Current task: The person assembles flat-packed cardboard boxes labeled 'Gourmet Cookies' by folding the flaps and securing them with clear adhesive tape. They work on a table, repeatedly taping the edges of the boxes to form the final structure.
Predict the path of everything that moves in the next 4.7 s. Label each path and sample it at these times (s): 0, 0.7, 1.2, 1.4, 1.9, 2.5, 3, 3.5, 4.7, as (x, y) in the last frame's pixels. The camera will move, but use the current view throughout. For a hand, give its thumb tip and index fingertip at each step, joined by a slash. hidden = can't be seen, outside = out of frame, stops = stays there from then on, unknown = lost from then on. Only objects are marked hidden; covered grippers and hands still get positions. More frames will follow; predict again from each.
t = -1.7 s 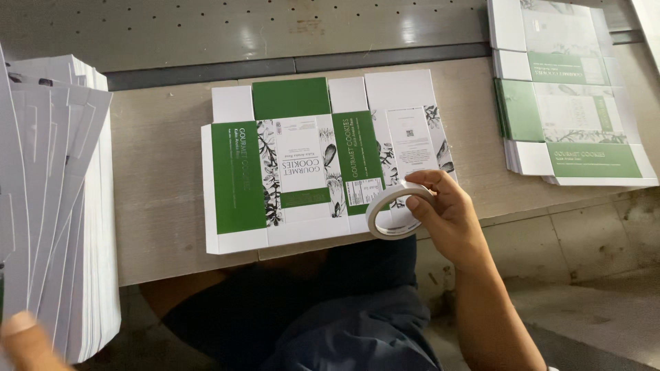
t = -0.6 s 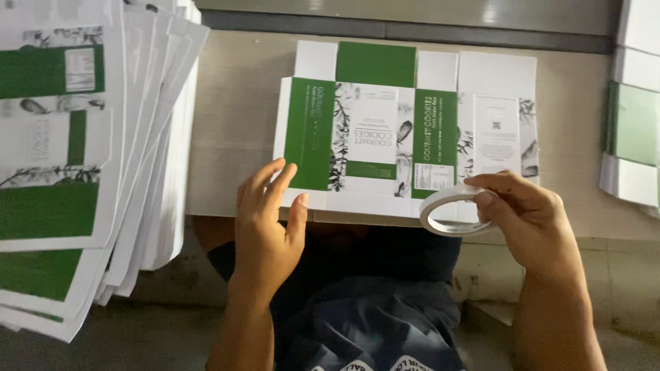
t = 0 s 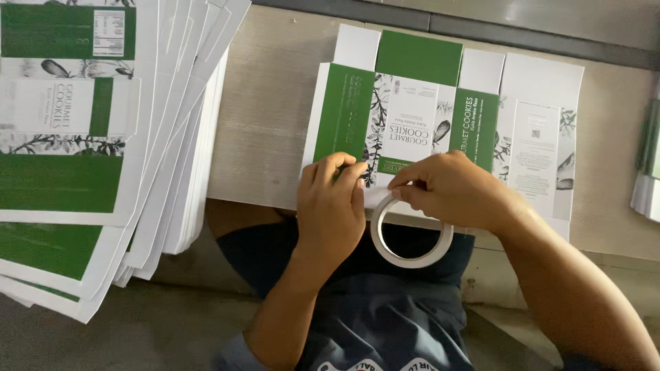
roll of white tape: (411, 230) (408, 229) (406, 226) (406, 226) (436, 232) (468, 242) (468, 240) (474, 243) (567, 254)
left hand: (357, 181)/(365, 166) (364, 183)/(365, 166) (368, 181)/(364, 166) (378, 178)/(365, 166) (375, 180)/(364, 166) (375, 182)/(366, 166) (376, 186)/(388, 159) (416, 195)/(411, 167) (494, 195)/(505, 185)
right hand: (402, 194)/(391, 190) (395, 183)/(387, 185) (393, 181)/(385, 185) (391, 183)/(385, 187) (412, 207)/(396, 188) (445, 209)/(415, 202) (447, 204)/(421, 192) (472, 214)/(460, 205) (554, 215)/(531, 213)

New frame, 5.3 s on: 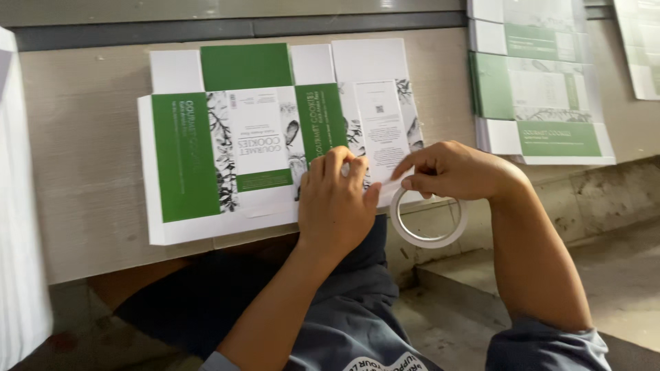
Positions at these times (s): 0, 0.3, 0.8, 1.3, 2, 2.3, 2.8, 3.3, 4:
roll of white tape: (428, 213) (466, 210) (467, 211) (463, 214) (499, 276) (451, 266) (238, 199) (186, 176) (170, 181)
left hand: (377, 185)/(361, 169) (376, 188)/(363, 171) (376, 189)/(364, 170) (404, 182)/(404, 155) (421, 183)/(403, 159) (332, 191)/(332, 165) (126, 259)/(118, 248) (149, 247)/(134, 234) (150, 247)/(149, 231)
right hand: (406, 184)/(394, 181) (445, 187)/(423, 188) (443, 187)/(424, 188) (439, 191)/(417, 187) (473, 244)/(449, 235) (438, 237)/(416, 232) (205, 187)/(202, 186) (140, 203)/(153, 204) (128, 213)/(140, 204)

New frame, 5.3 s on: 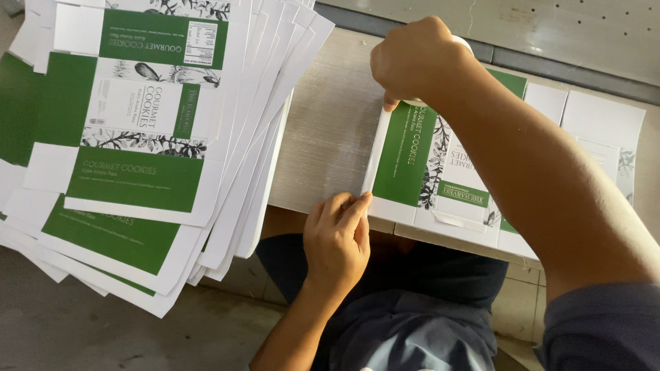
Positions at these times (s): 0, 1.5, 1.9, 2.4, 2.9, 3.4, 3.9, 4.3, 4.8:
roll of white tape: (443, 62) (417, 67) (442, 127) (484, 227) (588, 221) (612, 243) (583, 245) (619, 193) outside
flat green and white cookie box: (503, 168) (503, 168) (503, 168) (503, 168) (503, 168) (503, 168) (503, 168) (514, 168) (523, 170)
left hand: (358, 209)/(369, 194) (385, 131)/(387, 104) (377, 126)/(373, 124) (418, 137)/(381, 89) (442, 149)/(410, 103) (411, 142)/(399, 107) (395, 192)/(371, 129) (392, 182)/(369, 129) (399, 181)/(386, 131)
right hand: (388, 107)/(406, 82) (391, 60)/(384, 66) (249, 65)/(240, 82) (505, 216)/(486, 197) (613, 202)/(590, 202) (659, 243)/(654, 231) (614, 226)/(593, 219) (642, 168)/(609, 165) outside

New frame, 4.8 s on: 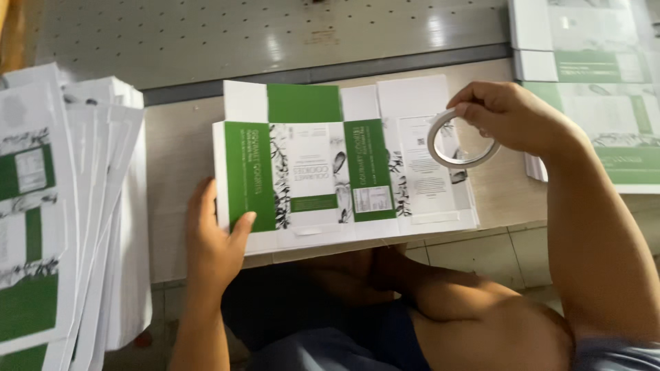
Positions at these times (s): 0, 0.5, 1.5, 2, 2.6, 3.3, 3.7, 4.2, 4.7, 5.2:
roll of white tape: (463, 137) (476, 134) (444, 130) (444, 129) (452, 136) (443, 129) (444, 131) (473, 128) (476, 128) (485, 124)
left hand: (247, 215)/(215, 179) (230, 211)/(209, 187) (382, 118)/(391, 116) (392, 115)/(389, 119) (379, 114)/(390, 115) (389, 117)/(390, 114) (392, 117)/(390, 115) stops
right hand: (461, 109)/(453, 117) (463, 108)/(452, 114) (422, 108)/(418, 118) (422, 108)/(418, 117) (430, 111)/(426, 120) (424, 112)/(422, 117) (423, 112)/(422, 117) (435, 111)/(454, 116) (438, 115)/(458, 116) (444, 104)/(464, 106)

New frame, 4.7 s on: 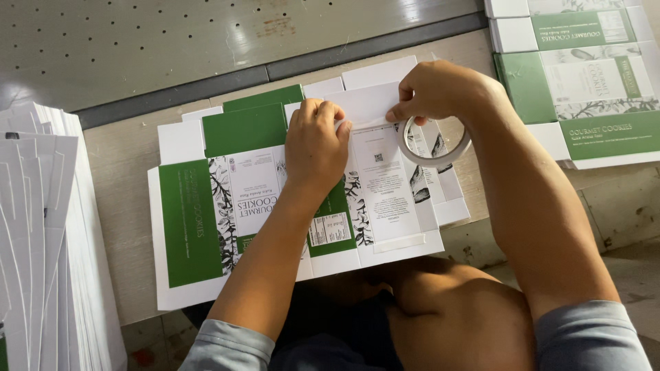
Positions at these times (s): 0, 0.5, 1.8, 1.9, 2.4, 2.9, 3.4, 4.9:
roll of white tape: (434, 133) (440, 132) (433, 133) (433, 132) (451, 164) (461, 123) (414, 165) (306, 304)
flat green and white cookie box: (297, 196) (298, 196) (298, 196) (297, 197) (298, 198) (295, 195) (272, 205) outside
left hand: (343, 123)/(339, 120) (344, 124)/(340, 118) (349, 121)/(355, 114) (375, 121)/(361, 112) (389, 118)/(360, 104) (345, 118)/(355, 103) (264, 154)/(246, 114) outside
right hand: (391, 119)/(415, 119) (392, 111)/(416, 111) (386, 123)/(422, 111) (391, 117)/(413, 110) (437, 131)/(426, 127) (458, 96)/(445, 94) (395, 141)/(381, 137) (280, 275)/(279, 273)

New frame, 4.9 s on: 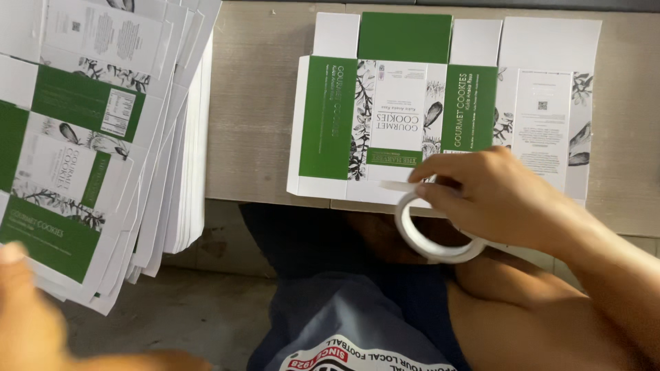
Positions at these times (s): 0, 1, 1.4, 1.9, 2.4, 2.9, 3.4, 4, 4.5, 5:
roll of white tape: (441, 225) (417, 226) (416, 227) (467, 225) (471, 224) (471, 230) (515, 269) (587, 239) (582, 238) (591, 239)
left hand: (35, 226)/(31, 278) (364, 171)/(349, 151) (372, 177)/(347, 152) (368, 177)/(346, 152) (369, 178)/(348, 152) (402, 190)/(403, 168) (420, 185)/(406, 171) (501, 180)/(512, 152) (505, 184)/(510, 161) (522, 192)/(510, 163)
right hand: (424, 188)/(414, 190) (403, 185)/(395, 192) (400, 182)/(392, 188) (439, 198)/(413, 194) (439, 196)/(411, 191) (447, 203)/(418, 189) (487, 237)/(498, 249) (569, 204)/(543, 200) (568, 194)/(538, 196) (571, 204)/(543, 193)

